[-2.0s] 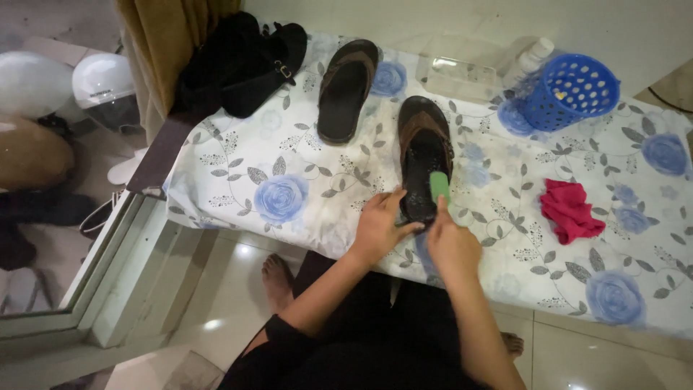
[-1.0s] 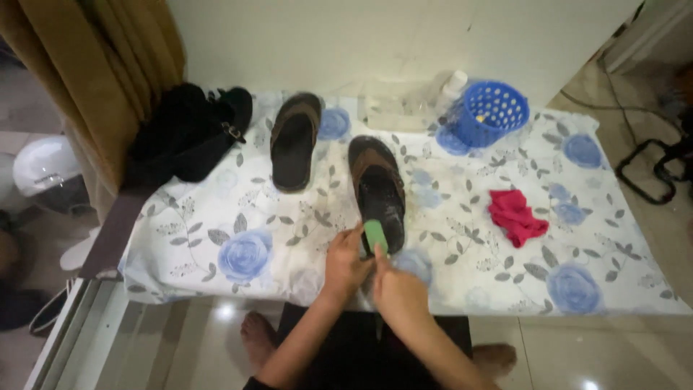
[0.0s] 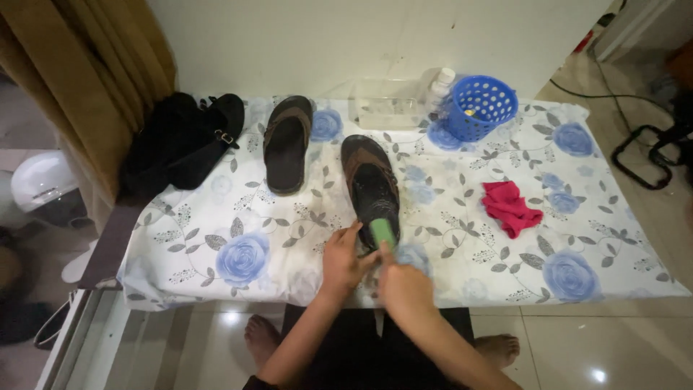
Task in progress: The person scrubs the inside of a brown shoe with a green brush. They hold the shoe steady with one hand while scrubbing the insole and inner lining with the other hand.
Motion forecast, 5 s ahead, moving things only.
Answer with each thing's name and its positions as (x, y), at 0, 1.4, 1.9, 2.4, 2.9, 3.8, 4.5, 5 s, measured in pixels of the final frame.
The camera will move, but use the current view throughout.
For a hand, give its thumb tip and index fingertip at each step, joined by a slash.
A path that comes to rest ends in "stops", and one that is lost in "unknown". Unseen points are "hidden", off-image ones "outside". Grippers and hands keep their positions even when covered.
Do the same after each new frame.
green scrub brush: (382, 234) (383, 185) (380, 180) (375, 208) (371, 207) (371, 217) (367, 216) (372, 207)
right hand: (380, 289)/(383, 245) (378, 222)/(386, 193) (376, 209)/(381, 183) (376, 251)/(375, 218) (377, 244)/(374, 219) (381, 254)/(375, 223) (374, 254)/(369, 226) (378, 250)/(373, 217)

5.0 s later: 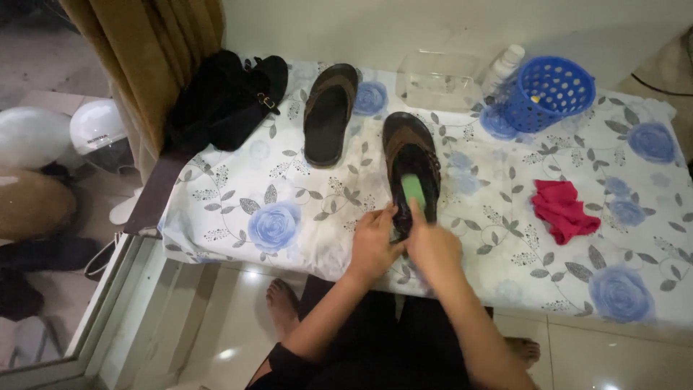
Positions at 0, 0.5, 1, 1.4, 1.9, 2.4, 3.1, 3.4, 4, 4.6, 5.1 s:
green scrub brush: (413, 191) (412, 158) (414, 172) (422, 193) (424, 151) (427, 147) (424, 215) (458, 204) (468, 200) (386, 208) (403, 193)
left hand: (411, 242)/(395, 210) (415, 241)/(393, 208) (412, 244)/(394, 208) (408, 243)/(393, 210) (409, 242)/(392, 211) (412, 241)/(392, 206) (433, 246)/(394, 197) (431, 239)/(399, 196) (382, 233)/(379, 172) (392, 237)/(358, 177) (391, 234)/(361, 198)
right hand: (414, 236)/(412, 201) (407, 177)/(409, 160) (411, 211)/(414, 182) (409, 238)/(422, 204) (407, 184)/(412, 181) (407, 180)/(410, 180) (437, 250)/(424, 220) (468, 229)/(468, 209) (473, 227)/(478, 206) (393, 236)/(394, 226) (408, 223)/(408, 205)

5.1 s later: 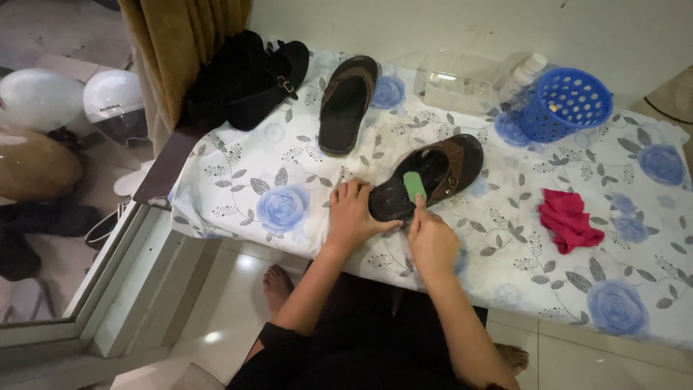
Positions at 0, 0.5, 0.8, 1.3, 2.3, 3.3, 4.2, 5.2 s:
green scrub brush: (415, 187) (380, 206) (381, 202) (409, 191) (413, 197) (415, 179) (390, 204) (390, 208)
right hand: (417, 217)/(418, 200) (384, 234)/(384, 228) (383, 231)/(384, 230) (404, 221)/(410, 216) (415, 227)/(416, 209) (416, 209)/(420, 189) (394, 232)/(397, 227) (389, 238)/(392, 236)

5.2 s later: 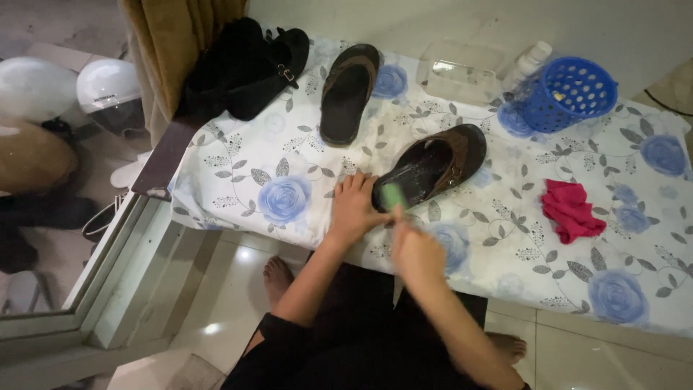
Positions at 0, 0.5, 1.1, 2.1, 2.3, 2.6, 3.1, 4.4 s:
green scrub brush: (393, 198) (411, 179) (418, 171) (420, 177) (387, 198) (384, 200) (415, 186) (418, 196)
right hand: (392, 228)/(395, 226) (408, 210)/(410, 182) (420, 202)/(420, 178) (423, 207)/(424, 188) (393, 227)/(389, 204) (393, 236)/(388, 213) (418, 217)/(419, 197) (420, 232)/(418, 203)

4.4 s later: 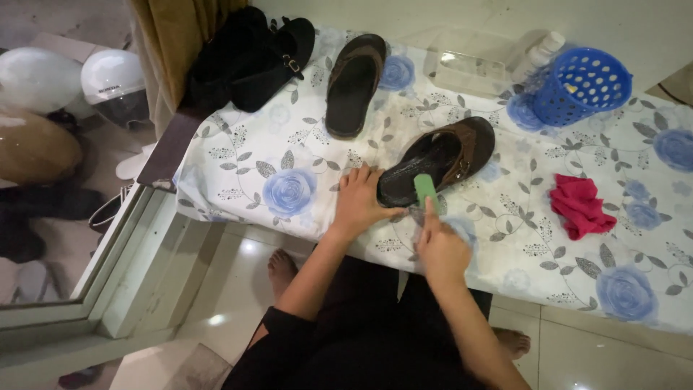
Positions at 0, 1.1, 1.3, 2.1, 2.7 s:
green scrub brush: (426, 190) (418, 193) (407, 190) (418, 166) (424, 165)
right hand: (427, 226)/(425, 197) (412, 234)/(413, 217) (407, 222)/(409, 207) (419, 198)/(419, 176) (424, 197)/(428, 176)

